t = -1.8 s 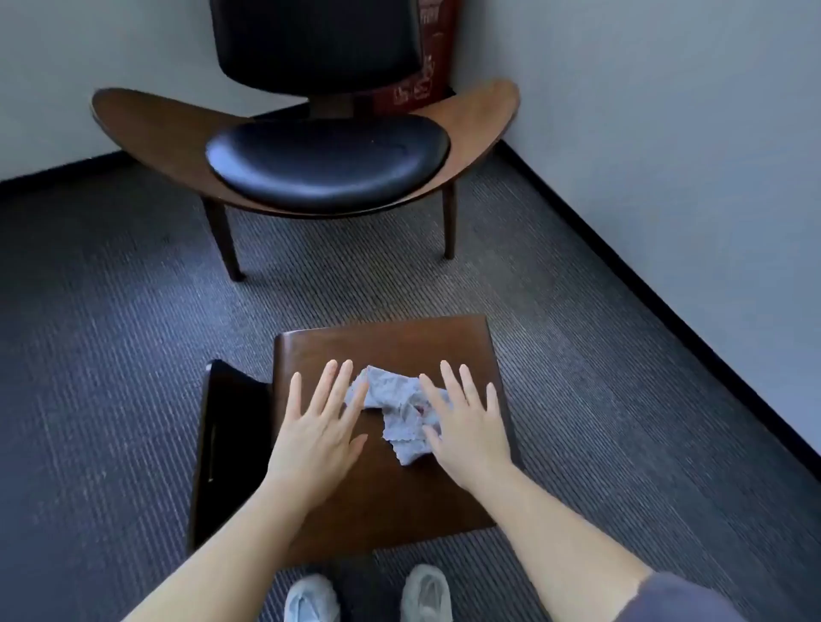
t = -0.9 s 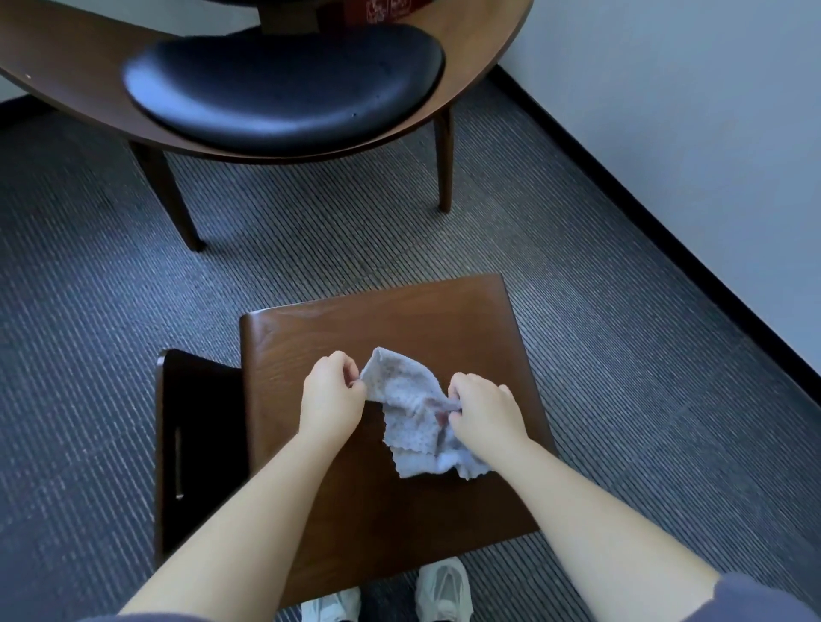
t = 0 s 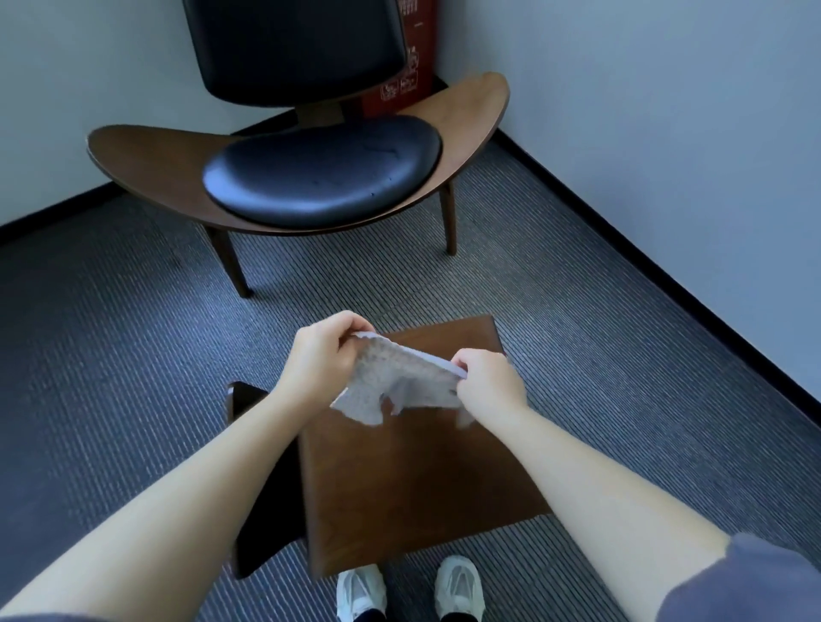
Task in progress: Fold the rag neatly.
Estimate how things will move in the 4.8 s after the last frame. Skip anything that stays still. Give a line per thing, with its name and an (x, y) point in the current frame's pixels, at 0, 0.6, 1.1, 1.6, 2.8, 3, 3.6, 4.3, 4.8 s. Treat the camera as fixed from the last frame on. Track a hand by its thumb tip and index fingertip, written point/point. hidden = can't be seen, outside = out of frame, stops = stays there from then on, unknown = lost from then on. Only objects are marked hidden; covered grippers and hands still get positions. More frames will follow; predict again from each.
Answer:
light blue patterned rag: (395, 378) (409, 344) (417, 416) (416, 422) (413, 419) (414, 419) (404, 435) (403, 426) (403, 423)
left hand: (355, 339)/(370, 340) (324, 375)/(338, 380) (357, 491)/(360, 476) (397, 391)/(374, 357) (375, 471)/(365, 428) (351, 492)/(346, 485) (337, 470)/(341, 472) (334, 416)/(334, 430) (331, 411)/(330, 423)
right hand: (470, 375)/(455, 376) (493, 371)/(466, 367) (456, 474)/(450, 437) (426, 391)/(437, 356) (460, 458)/(464, 417) (489, 499)/(486, 472) (479, 454)/(480, 460) (469, 398)/(462, 402) (469, 394)/(469, 392)

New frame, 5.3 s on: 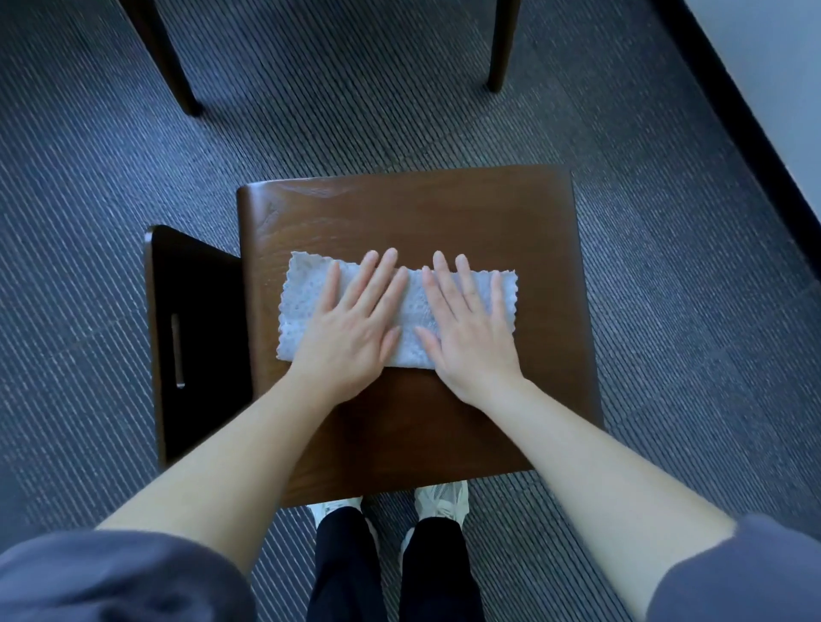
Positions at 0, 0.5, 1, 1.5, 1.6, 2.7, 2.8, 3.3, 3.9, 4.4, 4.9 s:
light blue patterned rag: (405, 312) (409, 308) (394, 313) (395, 311) (405, 305) (402, 296) (399, 301) (392, 299) stops
left hand: (393, 323)/(396, 269) (362, 320)/(321, 262) (372, 295)/(361, 228) (413, 276)/(410, 206) (412, 274)/(404, 206) (344, 379)/(346, 389) (349, 396)/(352, 399) (351, 281)/(353, 272) (341, 239)/(330, 227) (385, 312)/(370, 253) (333, 295)/(315, 268)
right hand: (424, 326)/(434, 270) (471, 314)/(498, 261) (445, 293)/(448, 230) (427, 270)/(462, 215) (428, 261)/(460, 205) (448, 392)/(442, 388) (450, 393)/(440, 395) (446, 271)/(436, 277) (456, 244)/(466, 229) (404, 308)/(422, 251) (463, 299)/(476, 272)

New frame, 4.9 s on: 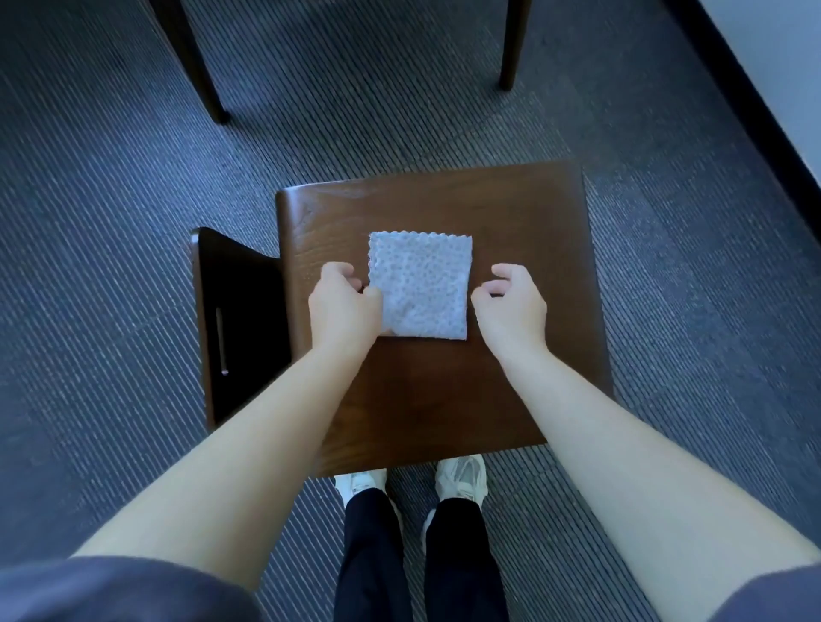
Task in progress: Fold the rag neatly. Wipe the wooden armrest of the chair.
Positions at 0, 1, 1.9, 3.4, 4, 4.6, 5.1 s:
light blue patterned rag: (421, 285) (435, 340) hidden outside outside outside outside
left hand: (366, 286)/(349, 263) (352, 340)/(361, 287) unknown
right hand: (483, 288)/(495, 264) (526, 342)/(507, 286) unknown

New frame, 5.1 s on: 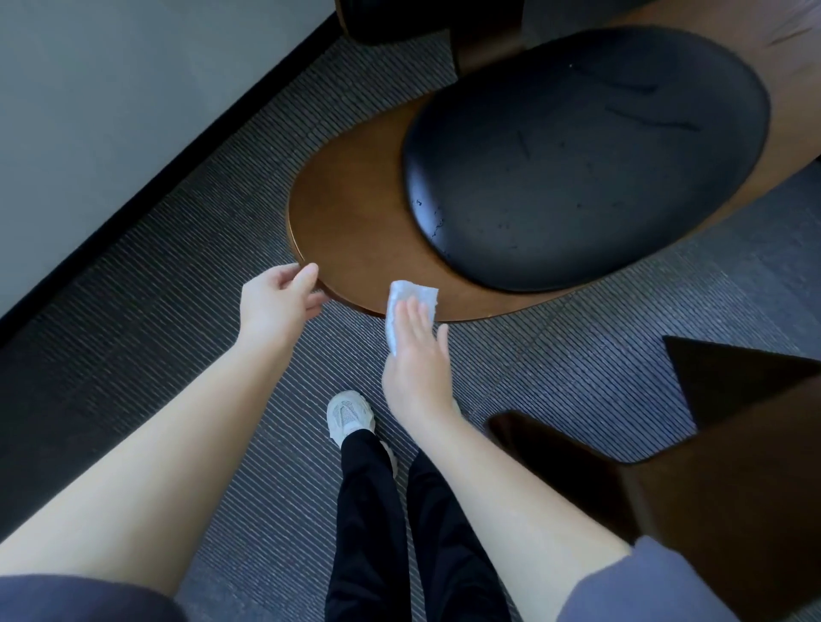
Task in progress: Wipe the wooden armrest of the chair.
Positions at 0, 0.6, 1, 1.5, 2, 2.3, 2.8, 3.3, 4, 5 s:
light blue patterned rag: (409, 308) (343, 277) (332, 273) (313, 220) (324, 171) (332, 165) (365, 137) (400, 106) (426, 85) (377, 128)
left hand: (310, 263)/(304, 263) (291, 254)/(300, 258) (287, 242)/(294, 245) (284, 230)/(297, 235) (287, 195)/(300, 200) (302, 177)/(311, 183) (321, 160)/(332, 163) (350, 142)/(358, 144) (363, 137)/(373, 135) (319, 159)/(329, 159)
right hand: (408, 348)/(414, 290) (344, 315)/(338, 259) (338, 310)/(321, 254) (323, 257)/(305, 208) (329, 201)/(318, 166) (338, 194)/(329, 157) (366, 157)/(366, 131) (387, 120)/(403, 102) (415, 99)/(428, 80) (372, 147)/(374, 115)

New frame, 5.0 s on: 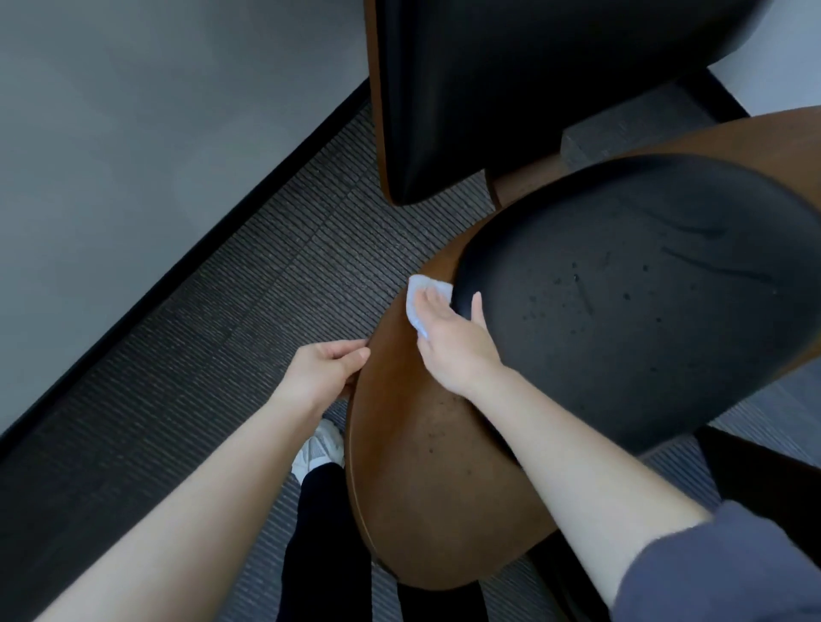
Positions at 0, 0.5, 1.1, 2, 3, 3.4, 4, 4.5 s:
light blue patterned rag: (427, 300) (410, 409) (433, 493) (585, 502) (491, 492) (429, 372) (439, 292) (498, 461)
left hand: (364, 353)/(372, 344) (349, 414)/(360, 408) (352, 475)/(367, 471) (356, 492)/(365, 472) (357, 434)/(344, 420) (366, 385)/(362, 383) (375, 343)/(382, 352) (356, 380)/(361, 382)
right hand: (423, 326)/(421, 282) (418, 442)/(403, 382) (437, 531)/(429, 461) (573, 546)/(569, 500) (480, 520)/(485, 467) (419, 394)/(433, 345) (428, 322)/(442, 274) (486, 499)/(503, 442)

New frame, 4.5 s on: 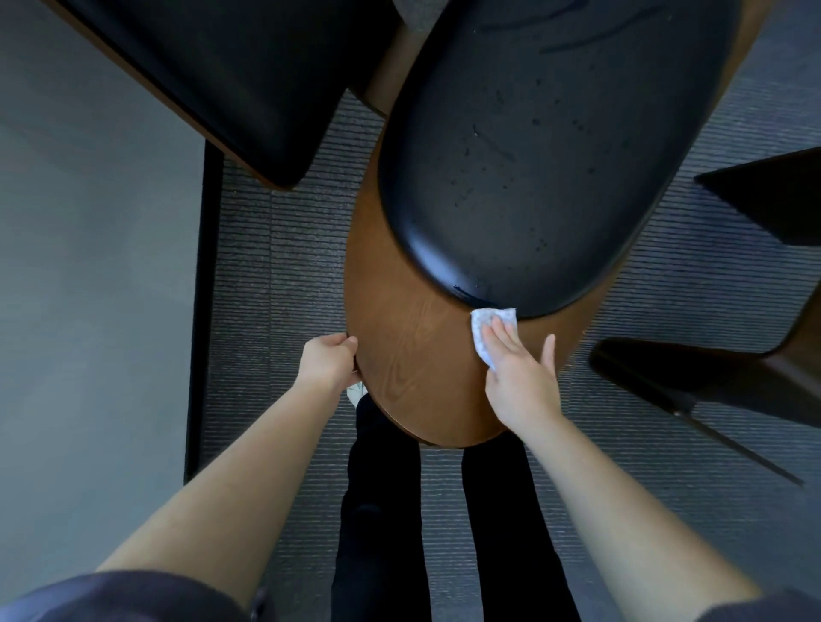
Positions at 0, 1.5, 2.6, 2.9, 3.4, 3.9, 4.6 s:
light blue patterned rag: (493, 331) (371, 229) (448, 317) (551, 335) (609, 289) (658, 217) (530, 348)
left hand: (351, 341)/(359, 340) (348, 307)/(361, 312) (405, 337)/(376, 294) (486, 362)/(450, 314) (511, 355)/(477, 313) (515, 345)/(477, 307) (485, 364)/(448, 321)
right hand: (498, 362)/(490, 314) (373, 253)/(366, 218) (463, 344)/(441, 301) (565, 364)/(547, 317) (635, 317)/(606, 283) (653, 239)/(663, 202) (545, 372)/(518, 331)

